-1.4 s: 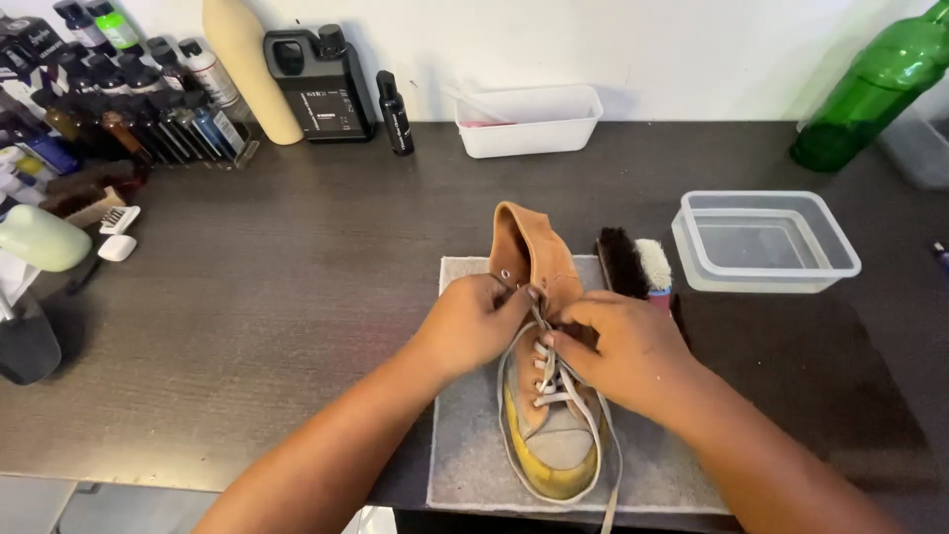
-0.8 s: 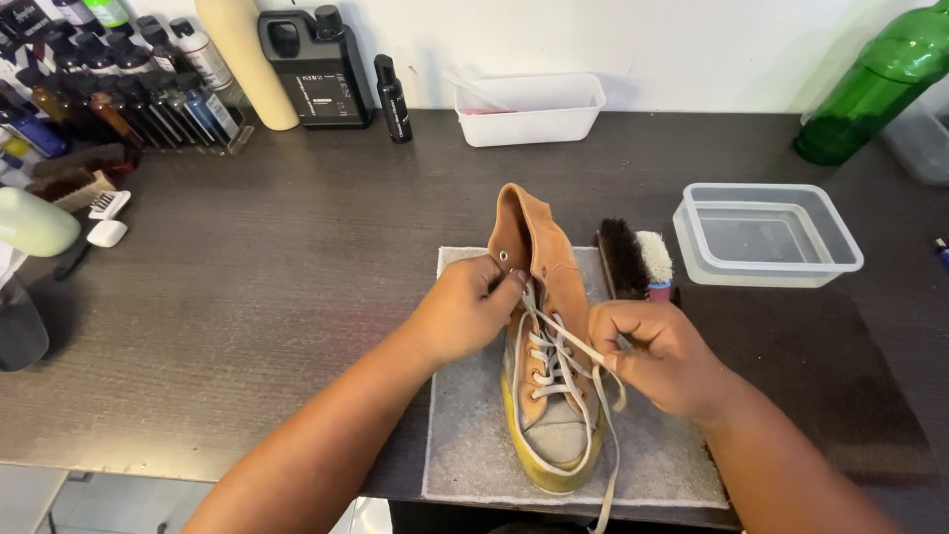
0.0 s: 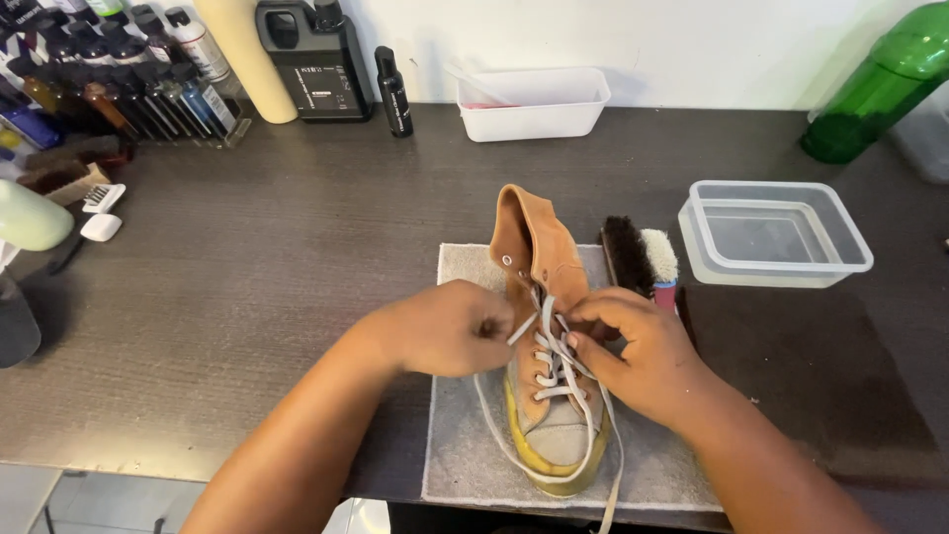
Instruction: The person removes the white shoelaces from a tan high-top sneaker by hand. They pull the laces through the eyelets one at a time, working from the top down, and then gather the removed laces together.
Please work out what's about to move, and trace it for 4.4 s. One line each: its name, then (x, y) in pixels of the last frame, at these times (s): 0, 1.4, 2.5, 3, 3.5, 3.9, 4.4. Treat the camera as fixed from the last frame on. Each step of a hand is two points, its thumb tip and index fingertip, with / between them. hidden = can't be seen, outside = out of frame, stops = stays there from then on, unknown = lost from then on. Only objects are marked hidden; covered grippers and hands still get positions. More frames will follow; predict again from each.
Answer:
left hand: (505, 347)/(492, 353) (503, 357)/(491, 363) (548, 354)/(557, 336) (536, 361)/(555, 347) (546, 344)/(558, 332) (542, 308)/(560, 298) (548, 318)/(563, 313)
right hand: (571, 332)/(569, 318) (583, 337)/(575, 324) (566, 360)/(558, 321) (575, 372)/(562, 336) (566, 358)/(563, 297) (601, 304)/(594, 329) (591, 336)/(575, 329)

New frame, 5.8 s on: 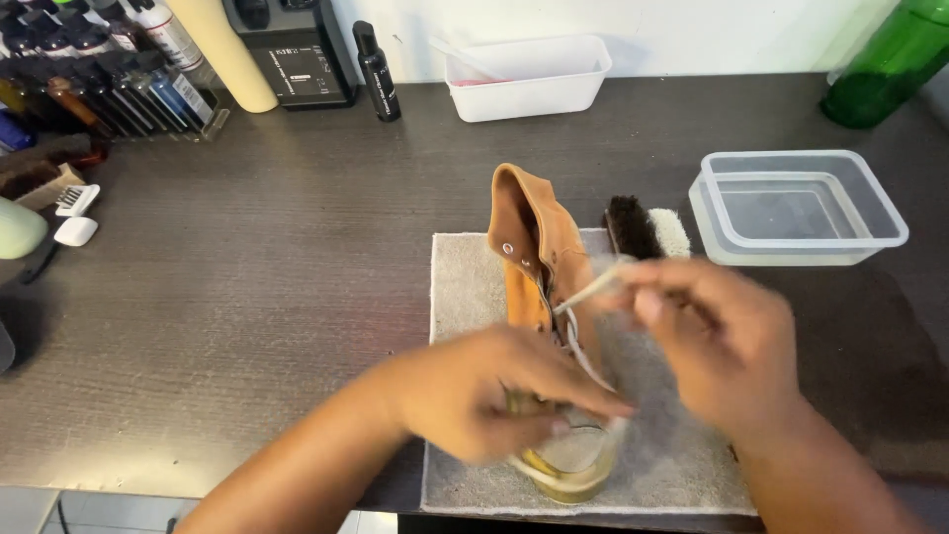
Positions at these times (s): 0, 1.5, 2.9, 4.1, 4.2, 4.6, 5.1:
white shoelace: (575, 329) (560, 360) (561, 347) (563, 335) stops
left hand: (572, 425)/(632, 420) (541, 344)/(532, 331) (541, 327)/(540, 305) (522, 283)/(530, 271) (523, 282)/(531, 272) (524, 284)/(532, 275) (526, 280)/(539, 267)
right hand: (641, 305)/(625, 273) (573, 333)/(575, 319) (574, 316)/(589, 285) (690, 253)/(686, 252) (702, 321)/(658, 287) (587, 318)/(590, 310) (599, 300)/(599, 246)

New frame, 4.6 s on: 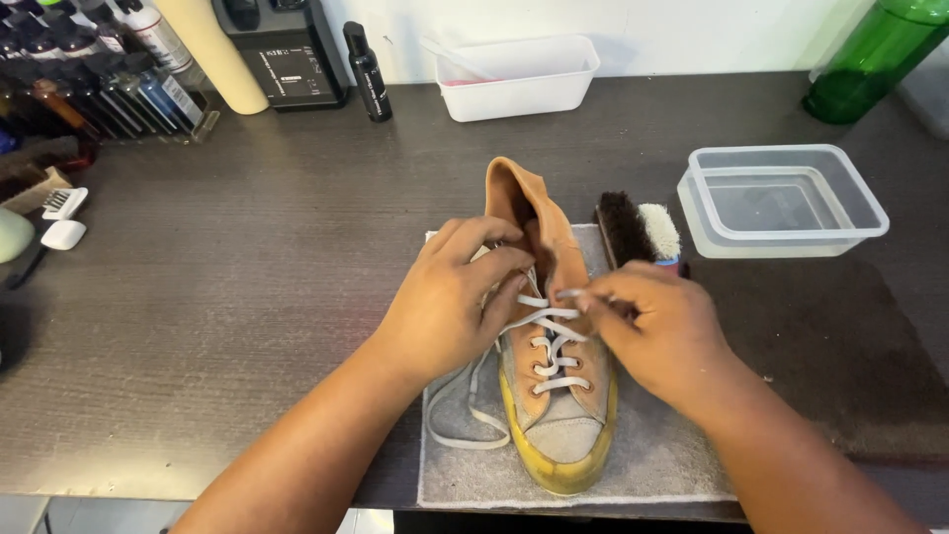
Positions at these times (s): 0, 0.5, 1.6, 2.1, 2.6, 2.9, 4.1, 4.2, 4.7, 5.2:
white shoelace: (556, 332) (553, 333) (553, 345) (556, 341) (568, 361) (558, 335) (553, 342) (554, 342) (549, 354) (561, 353)
left hand: (517, 278)/(525, 269) (519, 274)/(532, 261) (530, 330)/(541, 308) (531, 343)/(562, 312) (542, 355)/(553, 337) (481, 269)/(469, 282) (488, 320)/(525, 309) (516, 331)/(526, 325) (479, 289)/(465, 287) (537, 346)/(536, 321)
right hand: (579, 312)/(582, 304) (591, 294)/(591, 242) (570, 337)/(570, 317) (590, 341)/(568, 305) (634, 301)/(612, 315) (865, 253)/(771, 221) (583, 335)/(584, 327) (593, 316)/(585, 304) (574, 348)/(570, 327) (593, 356)/(596, 354)

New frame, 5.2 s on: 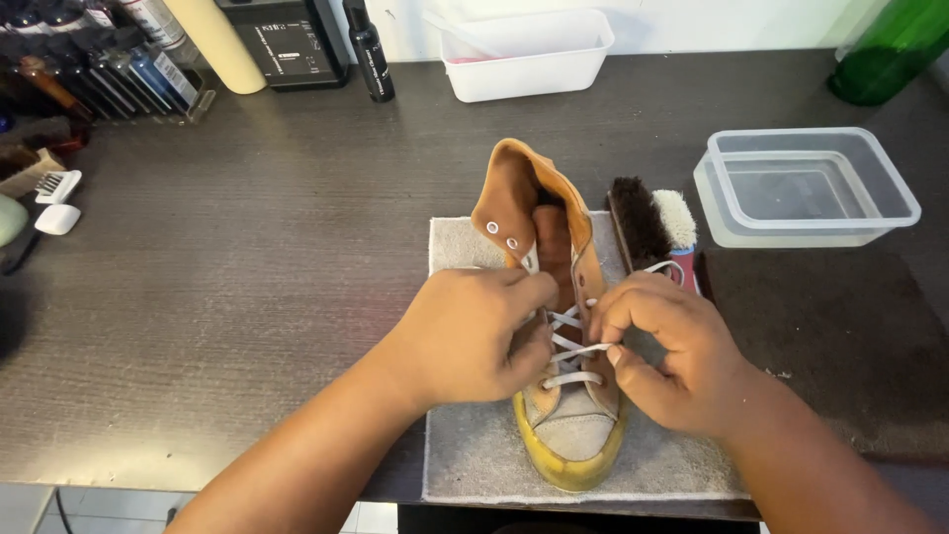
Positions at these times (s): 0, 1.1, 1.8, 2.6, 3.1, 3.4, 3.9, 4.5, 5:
left hand: (544, 340)/(544, 314) (520, 304)/(544, 295) (515, 308)/(540, 296) stops
right hand: (603, 350)/(607, 349) (560, 329)/(568, 312) (547, 330)/(566, 296) (565, 330)/(567, 332) (541, 342)/(567, 308) (562, 339)/(581, 346) (549, 331)/(560, 323) (551, 323)/(558, 295) (670, 262)/(700, 216)

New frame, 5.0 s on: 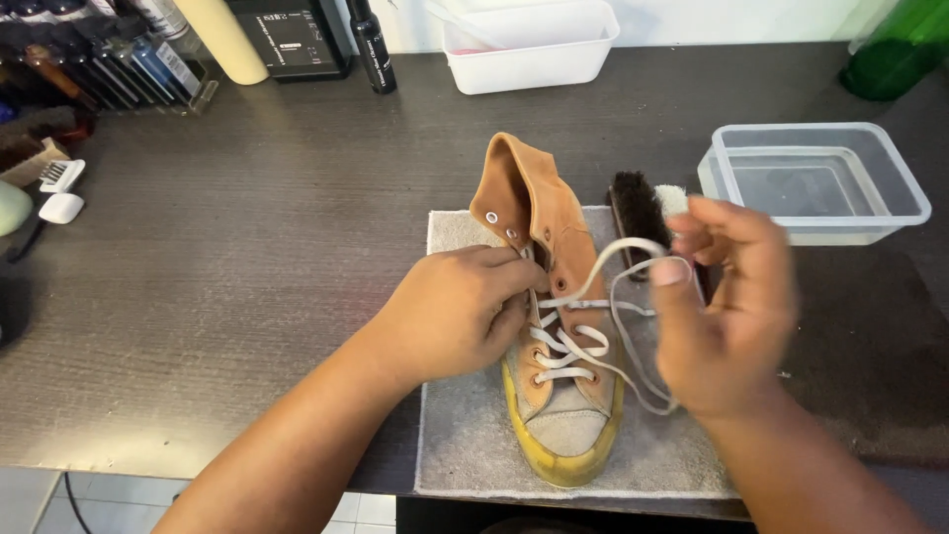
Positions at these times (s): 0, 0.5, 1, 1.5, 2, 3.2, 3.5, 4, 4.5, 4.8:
white shoelace: (575, 334) (563, 345) (577, 356) (561, 367) (562, 354) (557, 354) (550, 335) (555, 357) (549, 329) (553, 358)
left hand: (512, 305)/(534, 292) (515, 301)/(539, 290) (567, 318)/(542, 312) (546, 322)/(536, 325) (531, 317)/(529, 321) (557, 307)/(552, 311) (515, 298)/(492, 325) (554, 316)/(549, 325) (486, 267)/(479, 262) (558, 314)/(547, 320)
right hand: (666, 257)/(698, 210) (576, 295)/(575, 302) (601, 288)/(600, 242) (569, 343)/(570, 286) (562, 332)/(580, 291) (578, 322)/(587, 275) stops

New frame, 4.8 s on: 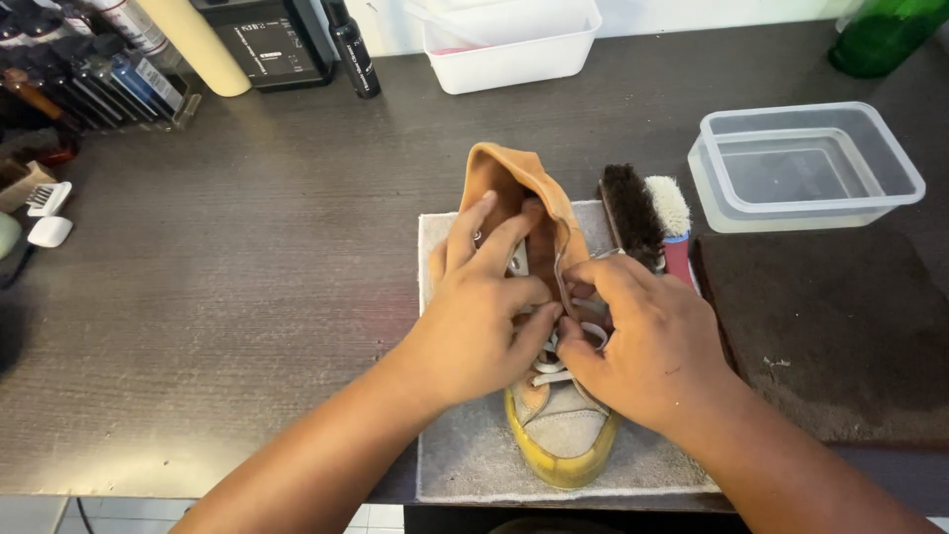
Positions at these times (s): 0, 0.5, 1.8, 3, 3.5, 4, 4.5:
white shoelace: (549, 359) (538, 339) (544, 353) (538, 347) (535, 363) (576, 373) (524, 338)
left hand: (552, 314)/(541, 321) (429, 241)/(411, 269) (507, 321)/(535, 292) (512, 309)/(533, 296) (503, 300)/(537, 287) (502, 298)/(535, 288) (500, 293)/(537, 289)
right hand: (569, 325)/(575, 274) (572, 323)/(580, 283) (555, 360)/(561, 361) (536, 355)/(543, 364) (513, 369)/(564, 355) (672, 420)/(656, 407) (527, 349)/(559, 362)

